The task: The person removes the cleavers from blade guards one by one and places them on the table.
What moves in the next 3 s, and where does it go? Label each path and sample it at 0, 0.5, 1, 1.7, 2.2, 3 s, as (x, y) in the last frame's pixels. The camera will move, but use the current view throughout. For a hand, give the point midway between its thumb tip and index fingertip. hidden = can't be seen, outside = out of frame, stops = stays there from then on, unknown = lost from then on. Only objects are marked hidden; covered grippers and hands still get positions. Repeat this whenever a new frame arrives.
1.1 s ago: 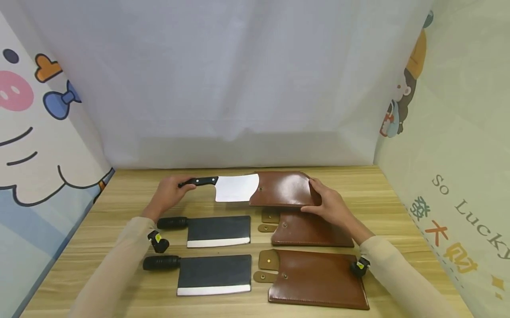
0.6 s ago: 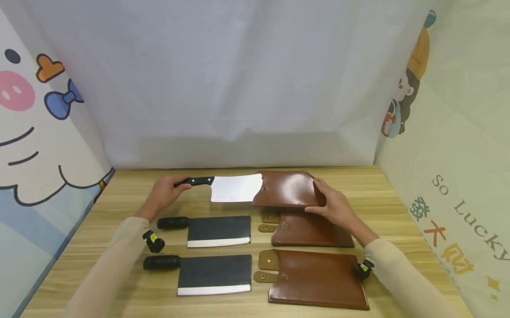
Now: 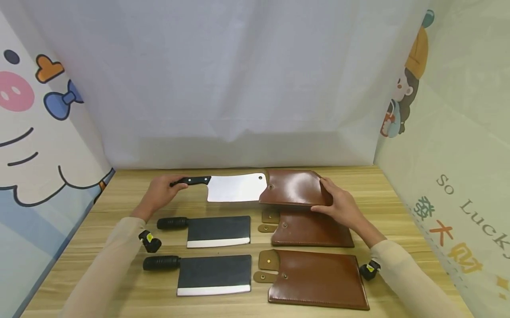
silver cleaver with black handle: (224, 186) (219, 186) (214, 189) (211, 195) (211, 197) (209, 201)
left hand: (189, 180) (184, 179) (180, 181) (178, 185) (178, 188) (178, 195)

